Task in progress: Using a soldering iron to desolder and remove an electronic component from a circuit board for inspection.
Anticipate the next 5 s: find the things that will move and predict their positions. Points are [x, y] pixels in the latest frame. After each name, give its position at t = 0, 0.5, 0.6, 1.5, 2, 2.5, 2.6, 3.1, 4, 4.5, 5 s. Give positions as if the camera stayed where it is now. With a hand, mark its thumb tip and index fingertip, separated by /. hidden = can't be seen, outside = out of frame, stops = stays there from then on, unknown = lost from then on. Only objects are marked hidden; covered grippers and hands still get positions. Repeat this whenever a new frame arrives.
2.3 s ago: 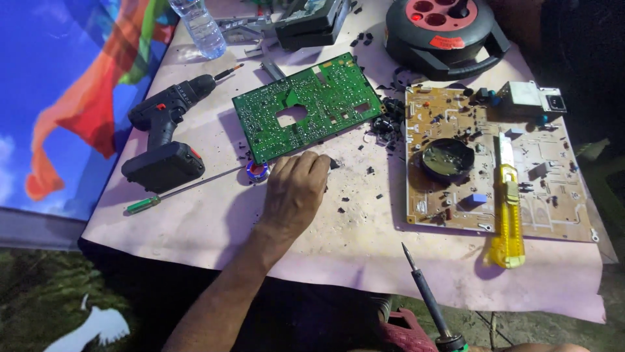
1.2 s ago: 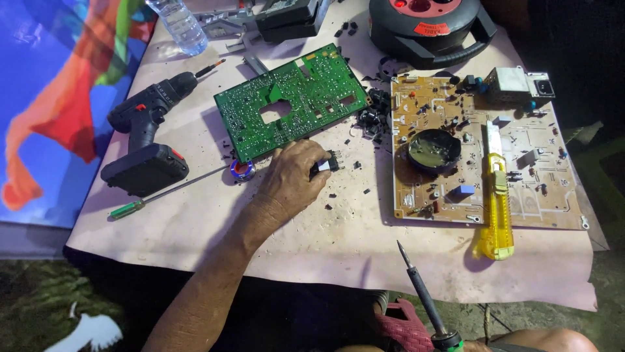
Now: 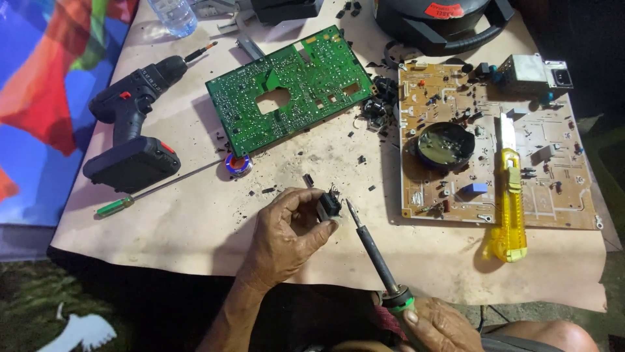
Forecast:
right hand: [398, 344]/[410, 312] [395, 345]/[406, 309] [394, 344]/[405, 309] [399, 338]/[408, 305] [403, 343]/[411, 310] [402, 342]/[412, 309] [403, 341]/[412, 309] [409, 342]/[414, 309] [409, 340]/[414, 308] [407, 345]/[412, 311] [411, 345]/[419, 312]

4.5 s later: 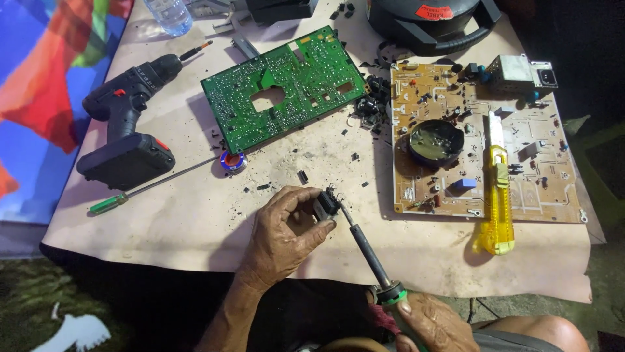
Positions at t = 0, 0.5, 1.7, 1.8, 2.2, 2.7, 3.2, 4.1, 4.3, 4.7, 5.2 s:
green-handled soldering iron: [387, 286] [393, 288] [394, 268] [390, 268] [384, 264] [379, 262] [378, 263] [379, 266] [378, 266] [384, 266] [383, 267]
small black and white component with metal pins: [327, 203] [327, 206] [336, 177] [333, 179] [333, 179] [340, 188] stops
left hand: [332, 225]/[322, 194] [328, 227]/[319, 192] [324, 187]/[341, 184] [323, 188]/[337, 185] [327, 187]/[337, 186] [329, 185]/[339, 179] [331, 185]/[340, 176] [331, 186]/[344, 175] [330, 186]/[344, 174] [333, 185]/[343, 174] [331, 185]/[342, 179]
right hand: [399, 336]/[404, 303] [403, 336]/[411, 303] [409, 309]/[406, 281] [405, 307]/[403, 282] [397, 304]/[397, 278] [389, 303]/[387, 276] [388, 300]/[382, 276] [385, 300]/[382, 277] [384, 299]/[383, 275] [392, 306]/[390, 281] [393, 307]/[388, 282]

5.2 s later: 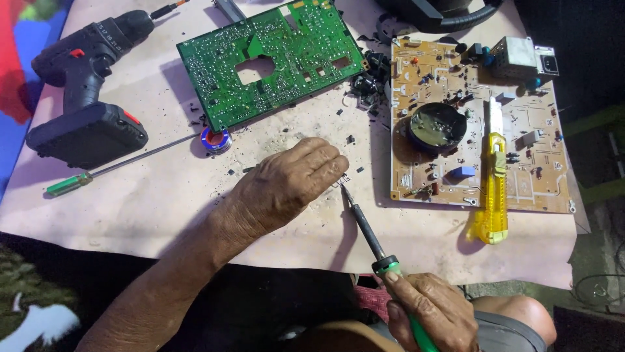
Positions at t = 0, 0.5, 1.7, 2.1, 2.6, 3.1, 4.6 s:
green-handled soldering iron: [383, 259] [379, 260] [388, 255] [404, 262] [402, 246] [379, 252] [369, 253]
small black and white component with metal pins: [342, 178] [341, 180] [340, 175] [332, 164] [314, 144] [322, 160] [322, 171]
left hand: [330, 171]/[342, 165] [331, 170]/[332, 174] [331, 169]/[331, 171] [330, 174]/[334, 154] [315, 156]/[304, 138] [322, 166]/[324, 155] [337, 142]/[341, 136]
right hand: [392, 300]/[388, 275] [389, 299]/[384, 274] [391, 295]/[392, 270] [408, 307]/[414, 282] [406, 290]/[409, 268] [385, 295]/[392, 270] [376, 294]/[381, 267]

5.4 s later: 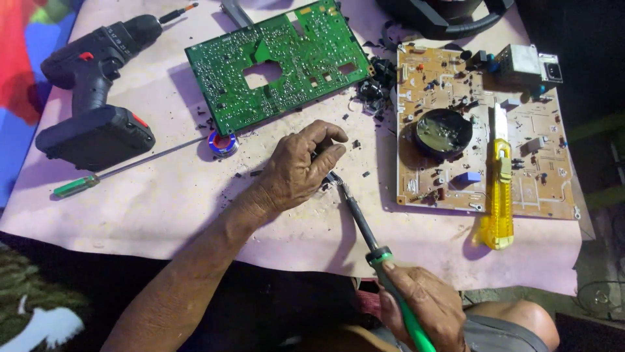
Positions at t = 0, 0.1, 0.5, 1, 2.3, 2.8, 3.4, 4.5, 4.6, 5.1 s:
green-handled soldering iron: [376, 251] [380, 258] [377, 259] [376, 258] [376, 255] [372, 246] [384, 253] [390, 264] [388, 259] [380, 248]
small black and white component with metal pins: [328, 175] [328, 176] [328, 176] [328, 177] [326, 171] [323, 170] [318, 163] stops
left hand: [341, 149]/[344, 139] [342, 148]/[344, 139] [341, 149]/[344, 140] [342, 150]/[344, 140] [335, 140]/[329, 137] [332, 138]/[326, 139] [318, 162]/[324, 133] [317, 175]/[338, 142] stops
right hand: [384, 292]/[388, 265] [385, 298]/[389, 270] [383, 300]/[388, 273] [384, 301]/[388, 271] [384, 296]/[388, 267] [378, 287]/[385, 263] [391, 296]/[397, 267] [400, 305]/[406, 276] [400, 301]/[407, 272] [391, 286]/[395, 260]

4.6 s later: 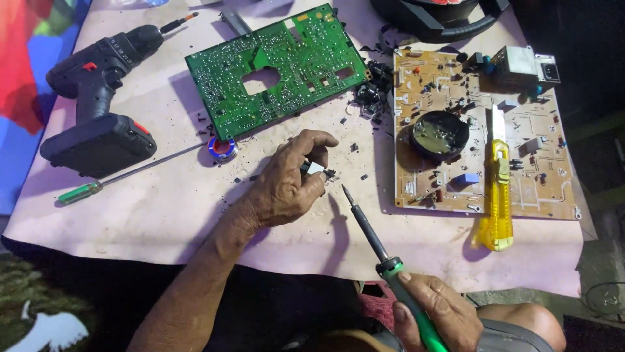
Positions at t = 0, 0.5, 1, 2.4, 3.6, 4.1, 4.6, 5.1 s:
green-handled soldering iron: [386, 261] [378, 250] [378, 250] [386, 252] [384, 247] [388, 249] [385, 247] [383, 245]
left hand: [313, 177]/[334, 145] [315, 175]/[333, 144] [319, 176]/[334, 144] [341, 185]/[336, 137] stops
right hand: [399, 303]/[404, 274] [389, 288]/[393, 262] [391, 288]/[394, 262] [400, 290]/[403, 263] [397, 285]/[401, 260] [401, 286]/[405, 259] [399, 285]/[402, 259] [395, 285]/[398, 257]

